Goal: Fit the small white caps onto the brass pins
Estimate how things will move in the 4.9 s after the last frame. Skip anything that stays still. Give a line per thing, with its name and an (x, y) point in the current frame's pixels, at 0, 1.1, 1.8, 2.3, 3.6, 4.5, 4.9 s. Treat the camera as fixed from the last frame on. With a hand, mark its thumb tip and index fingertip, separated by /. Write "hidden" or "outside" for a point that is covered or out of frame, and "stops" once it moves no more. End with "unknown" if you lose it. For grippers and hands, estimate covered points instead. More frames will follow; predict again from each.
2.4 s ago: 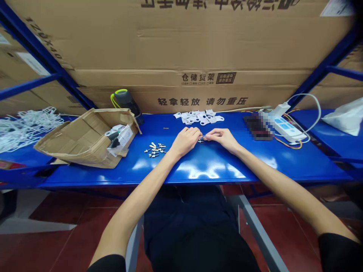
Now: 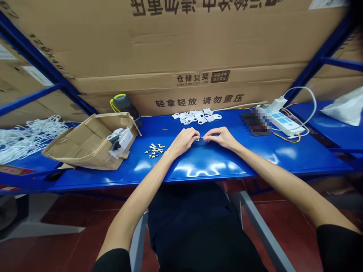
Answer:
left hand: (199, 137)/(199, 138) (200, 136)/(200, 137) (200, 136)/(198, 136) (200, 137)/(198, 137) (196, 135)/(196, 136) (196, 135)/(196, 136) (191, 134)/(194, 132)
right hand: (205, 138)/(204, 139) (203, 138)/(201, 137) (204, 135)/(203, 135) (203, 137)/(201, 137) (201, 135)/(201, 136) (202, 135)/(201, 136) (205, 133)/(201, 130)

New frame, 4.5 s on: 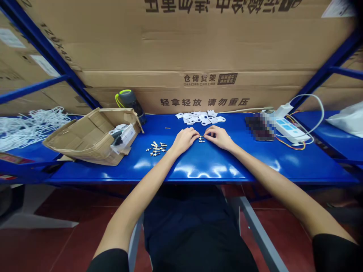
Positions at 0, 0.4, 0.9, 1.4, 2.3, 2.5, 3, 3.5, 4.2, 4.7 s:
brass pin: (167, 128) (167, 128) (167, 128) (167, 128) (167, 128) (167, 128) (167, 128) (175, 130) (184, 133) (191, 134)
right hand: (205, 136)/(204, 138) (208, 134)/(204, 131) stops

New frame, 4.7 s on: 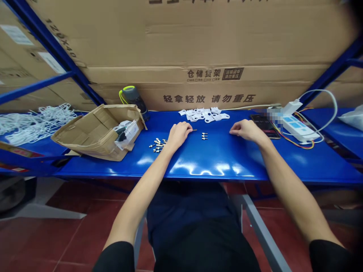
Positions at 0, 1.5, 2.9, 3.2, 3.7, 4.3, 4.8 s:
brass pin: (194, 131) (205, 132) (204, 132) (205, 133) (205, 132) (204, 133) (205, 130)
small white cap: (230, 133) (208, 133) (207, 133) (207, 134) (207, 132) (206, 133) (207, 130)
left hand: (192, 129)/(192, 130) (205, 132)/(204, 132) (204, 133)/(203, 133) (205, 133)/(203, 134) (205, 133)/(204, 133) (205, 134)/(204, 134) (200, 131)/(201, 131)
right hand: (230, 132)/(230, 133) (208, 133)/(209, 133) (208, 133)/(208, 132) (207, 134)/(207, 133) (209, 132)/(209, 133) (208, 134)/(207, 135) (211, 130)/(210, 132)

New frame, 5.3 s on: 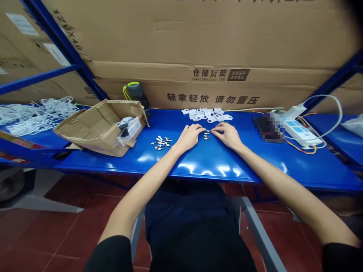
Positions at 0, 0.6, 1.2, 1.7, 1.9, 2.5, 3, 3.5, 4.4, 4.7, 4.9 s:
left hand: (196, 133)/(207, 130) (195, 133)/(206, 131) (196, 133)/(206, 131) (197, 133)/(207, 132) (197, 133)/(206, 132) (197, 134)/(201, 127) (200, 135)/(201, 127) (199, 137)/(200, 128) (194, 175)/(195, 158) (192, 182)/(193, 164) (189, 182)/(192, 165)
right hand: (213, 131)/(210, 132) (214, 132)/(210, 131) (214, 134)/(208, 132) (214, 134)/(208, 132) (214, 133)/(209, 132) (213, 135)/(210, 126) (210, 143)/(210, 128) (210, 143)/(210, 128) (210, 142)/(210, 126) (210, 142)/(212, 125) (203, 145)/(204, 127)

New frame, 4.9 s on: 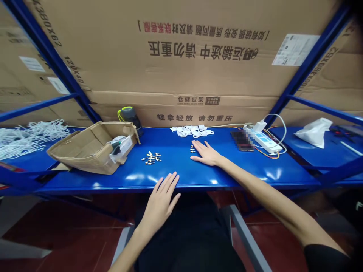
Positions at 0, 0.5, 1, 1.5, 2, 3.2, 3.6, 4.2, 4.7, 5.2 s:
brass pin: (193, 152) (181, 152) (168, 153) (168, 153) (168, 153) (168, 153) (167, 152) (180, 151) (190, 151) (179, 145)
brass pin: (193, 149) (178, 150) (163, 152) (163, 152) (163, 152) (163, 152) (163, 152) (163, 152) (163, 152) hidden
brass pin: (193, 146) (176, 148) (160, 150) stops
small white cap: (192, 152) (180, 153) (168, 154) (168, 154) (168, 154) (168, 154) (168, 152) hidden hidden hidden
small white cap: (192, 149) (176, 151) (162, 153) stops
small white cap: (192, 146) (176, 148) (160, 151) stops
left hand: (178, 194)/(180, 176) (177, 194)/(179, 177) (166, 207)/(172, 190) unknown
right hand: (190, 158)/(190, 142) (159, 161)/(160, 148) (181, 179)/(181, 157) unknown

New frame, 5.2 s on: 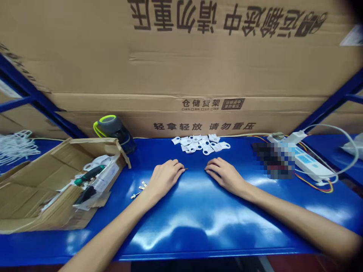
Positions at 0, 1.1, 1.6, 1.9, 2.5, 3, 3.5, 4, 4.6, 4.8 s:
brass pin: hidden (181, 182) (189, 183) (184, 178) (180, 171) stops
brass pin: (159, 177) (159, 177) (159, 177) (159, 177) (159, 177) (167, 172) (170, 173) (192, 185) (184, 173) (184, 173)
small white cap: (159, 179) (159, 179) (159, 179) (159, 179) (159, 179) (166, 173) (170, 173) hidden hidden hidden
left hand: (184, 169)/(183, 171) (178, 182)/(176, 183) (189, 186)/(186, 187) (182, 176)/(181, 177) (161, 174)/(158, 174) (168, 177)/(165, 177) (169, 173)/(169, 171) (191, 184)/(191, 185) (165, 183)/(163, 180) (165, 183)/(163, 183)
right hand: (209, 171)/(204, 171) (205, 178)/(198, 171) (189, 188)/(191, 186) (200, 176)/(200, 176) (203, 174)/(198, 171) (201, 178)/(195, 175) (198, 181)/(193, 178) (195, 186)/(195, 186) (220, 167)/(215, 166) (213, 171)/(209, 170)

